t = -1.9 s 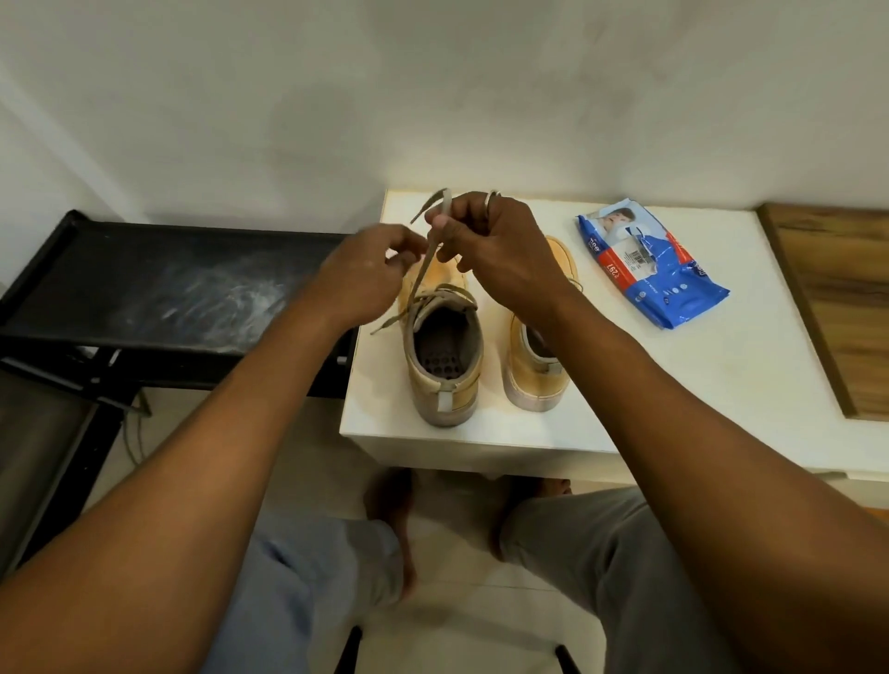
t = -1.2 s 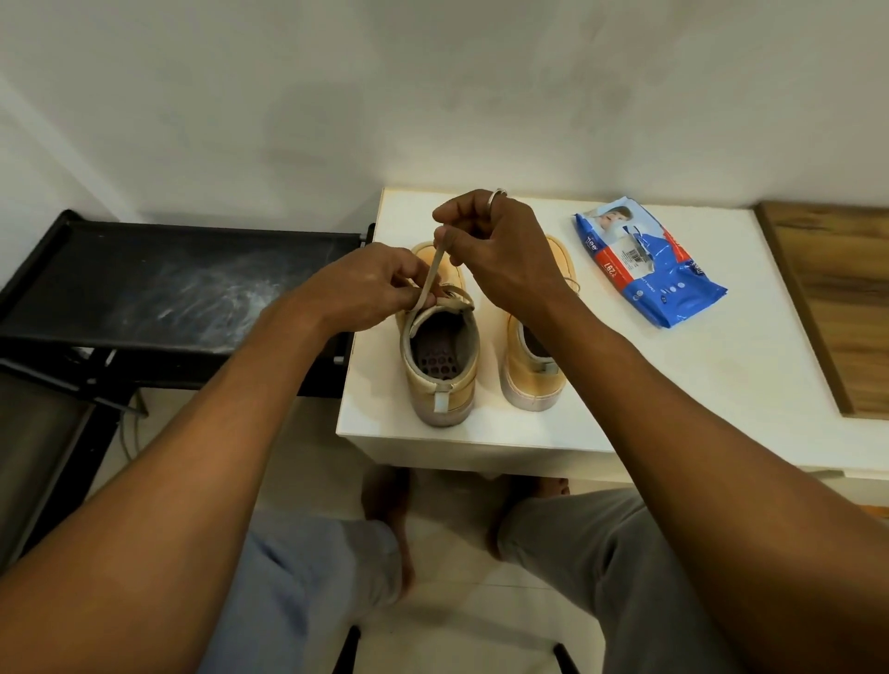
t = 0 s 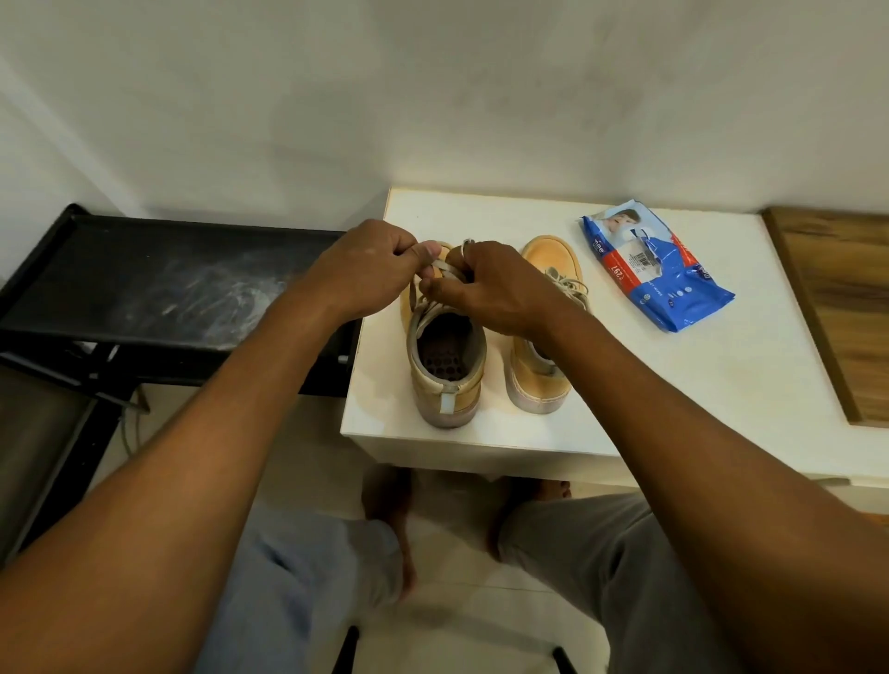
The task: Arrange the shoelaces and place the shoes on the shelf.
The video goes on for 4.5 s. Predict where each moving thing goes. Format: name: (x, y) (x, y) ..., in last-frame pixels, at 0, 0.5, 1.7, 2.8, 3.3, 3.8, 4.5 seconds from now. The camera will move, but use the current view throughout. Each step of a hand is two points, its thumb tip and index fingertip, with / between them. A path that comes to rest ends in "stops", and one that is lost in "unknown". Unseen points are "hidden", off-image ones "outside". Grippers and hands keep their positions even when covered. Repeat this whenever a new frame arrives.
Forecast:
grey-beige shoelace: (431, 275) (440, 270) (451, 291) (448, 289) (446, 286) (437, 283) (434, 277)
left hand: (437, 237)/(430, 279) (437, 232)/(433, 271) (412, 296)/(396, 322) (429, 246)/(441, 279) (425, 272)/(439, 265) (423, 282)/(428, 265) (437, 277)/(416, 278)
right hand: (422, 275)/(450, 294) (430, 282)/(445, 272) (517, 254)/(529, 273) (477, 275)/(487, 289) (466, 248)/(473, 284) (450, 266)/(440, 266) (442, 264)/(438, 268)

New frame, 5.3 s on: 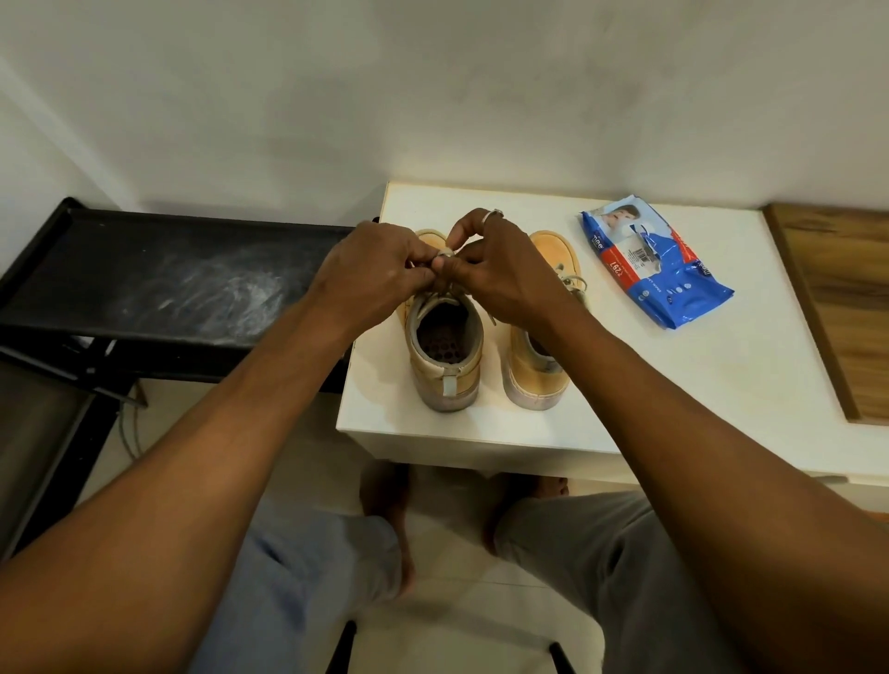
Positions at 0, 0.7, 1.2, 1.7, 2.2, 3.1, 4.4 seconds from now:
left hand: (440, 263)/(442, 264) (430, 260)/(422, 283) (432, 261)/(419, 279) (433, 265)/(432, 280) (422, 262)/(427, 278) (411, 264)/(401, 292) (436, 319)/(428, 290)
right hand: (435, 258)/(449, 250) (429, 263)/(438, 249) (432, 268)/(429, 273) (426, 284)/(438, 285) (431, 265)/(431, 262) (450, 280)/(448, 276) (544, 338)/(559, 281)

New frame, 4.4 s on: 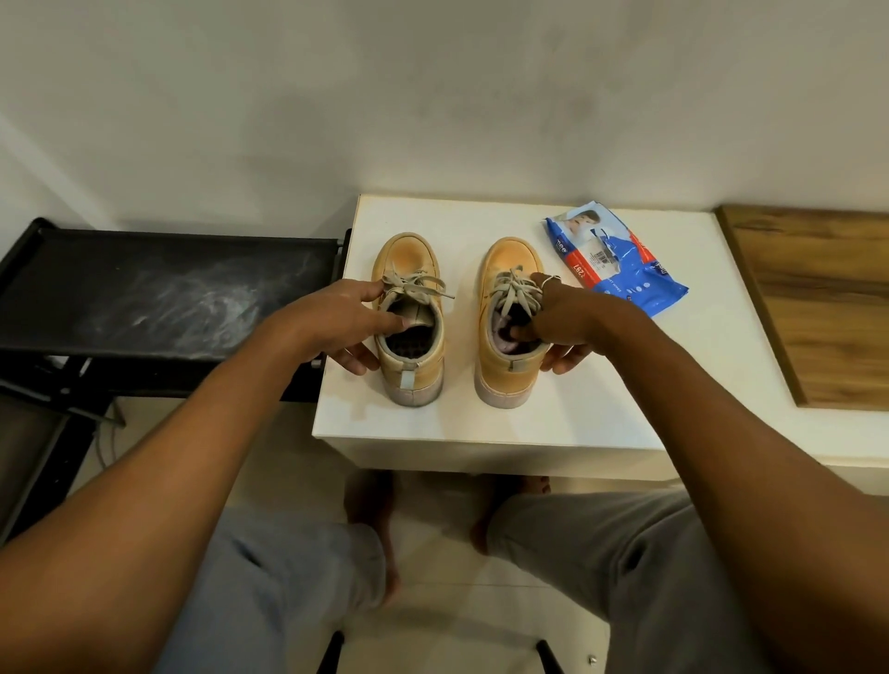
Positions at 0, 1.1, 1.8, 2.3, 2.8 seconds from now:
tan sneaker (left of pair): (410, 320) (341, 285) (189, 282) (173, 294) (182, 301)
tan sneaker (right of pair): (510, 322) (406, 281) (243, 277) (219, 292) (220, 298)
grey-beige shoelace: (413, 286) (338, 251) (187, 253) (173, 269) (182, 272)
left hand: (406, 324)/(400, 297) (318, 271)/(326, 286) (159, 258)/(173, 253) (133, 279)/(157, 269) (153, 277)/(173, 271)
right hand: (511, 339)/(525, 285) (425, 284)/(431, 265) (269, 267)/(279, 258) (253, 289)/(260, 279) (242, 282)/(256, 258)

